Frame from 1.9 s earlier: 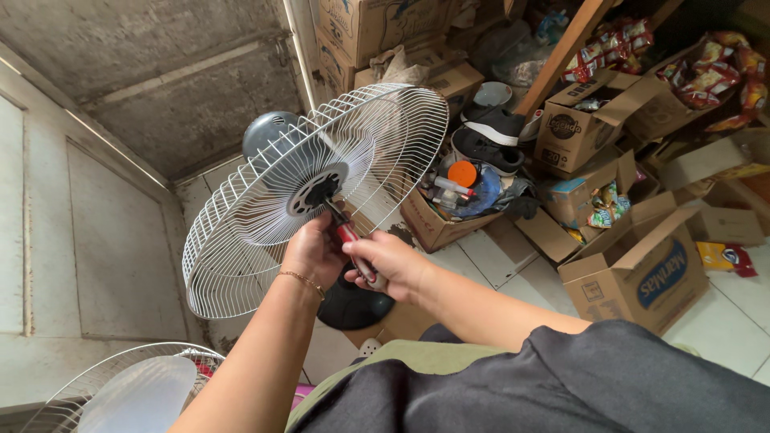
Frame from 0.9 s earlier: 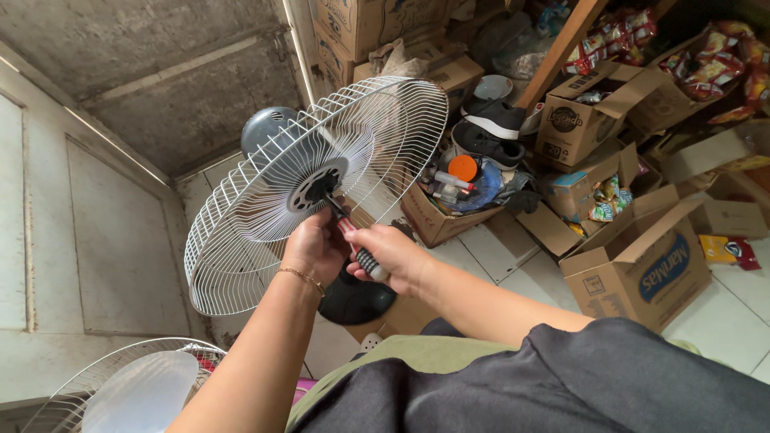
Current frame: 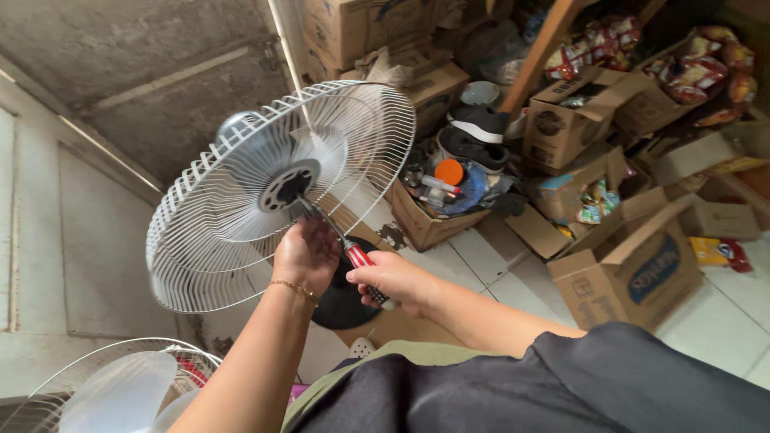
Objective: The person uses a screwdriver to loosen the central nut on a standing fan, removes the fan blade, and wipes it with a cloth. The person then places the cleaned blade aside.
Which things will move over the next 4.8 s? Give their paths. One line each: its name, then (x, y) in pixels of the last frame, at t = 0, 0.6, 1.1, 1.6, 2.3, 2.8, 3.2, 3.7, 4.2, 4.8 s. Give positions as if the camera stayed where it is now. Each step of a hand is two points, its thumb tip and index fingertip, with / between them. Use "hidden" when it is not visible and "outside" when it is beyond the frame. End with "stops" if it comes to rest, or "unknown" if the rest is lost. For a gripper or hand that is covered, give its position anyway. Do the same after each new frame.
red and black screwdriver: (355, 254) (428, 275) (406, 282) (371, 270) (254, 341) (235, 405) outside outside outside outside
left hand: (305, 216)/(319, 218) (408, 255)/(419, 252) (401, 260)/(407, 268) (342, 244)/(371, 247) (243, 327)/(267, 323) (245, 374)/(262, 369) outside outside outside outside
right hand: (351, 276)/(358, 277) (422, 290)/(416, 294) (402, 298)/(400, 290) (372, 279)/(367, 279) (272, 347)/(263, 349) (259, 408)/(263, 389) outside outside outside outside

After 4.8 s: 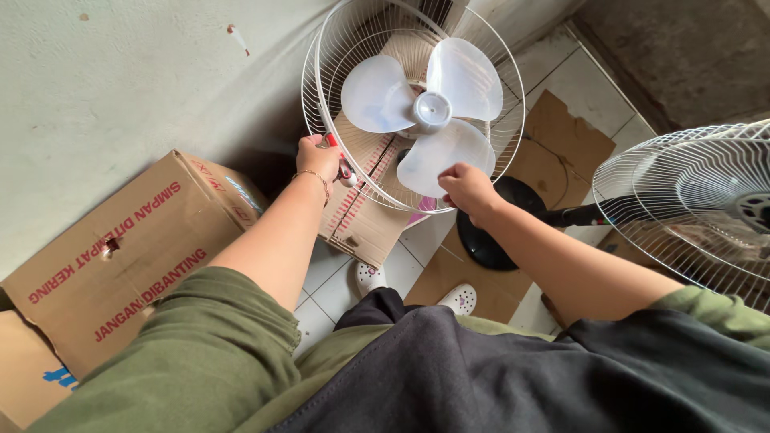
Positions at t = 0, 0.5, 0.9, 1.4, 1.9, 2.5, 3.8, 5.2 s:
red and black screwdriver: (332, 147) (371, 128) stops
translucent three-wing fan blade: (432, 109) (432, 109) (434, 105) (500, 68) (497, 118) (545, 149) (620, 361) (756, 418)
left hand: (340, 151)/(321, 137) (331, 150)/(321, 134) (334, 135)/(329, 131) (341, 147)/(329, 128) (403, 167)/(403, 157) (452, 179)/(447, 169) (586, 312)/(554, 265) (753, 393)/(740, 376)
right hand: (442, 182)/(441, 180) (437, 157)/(442, 140) (494, 147)/(489, 151) (550, 128)/(551, 124) (532, 189)/(530, 186) (591, 238)/(586, 232) outside outside

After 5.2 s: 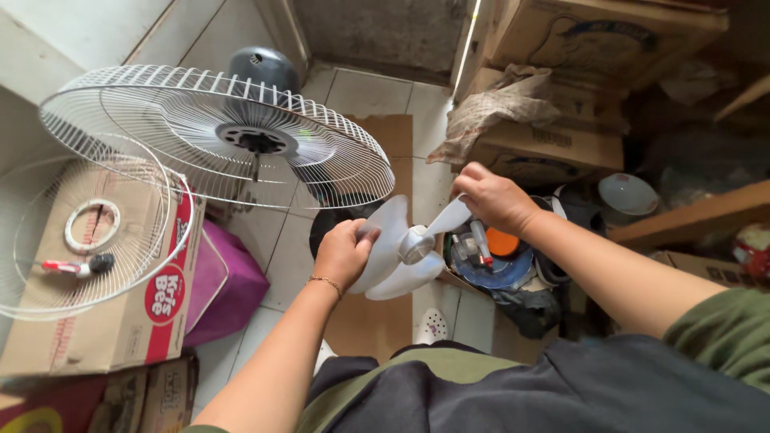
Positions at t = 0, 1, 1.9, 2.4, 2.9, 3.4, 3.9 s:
translucent three-wing fan blade: (413, 244) (383, 235) (308, 302) (260, 298) (227, 305) (225, 292) (214, 299)
beige stained cloth: (496, 111) (477, 101) (437, 155) (434, 251) (336, 289) (327, 273) (320, 268)
left hand: (377, 234)/(371, 228) (361, 242)/(358, 242) (267, 310)/(251, 314) (178, 336)/(180, 326) (169, 332)/(200, 327) (172, 333)/(200, 334) (156, 338)/(181, 316)
right hand: (462, 202)/(458, 193) (486, 106)/(483, 96) (451, 118)/(454, 123) (420, 205)/(403, 211) (200, 379)/(196, 348) (172, 320)/(157, 307) (148, 328)/(118, 314)

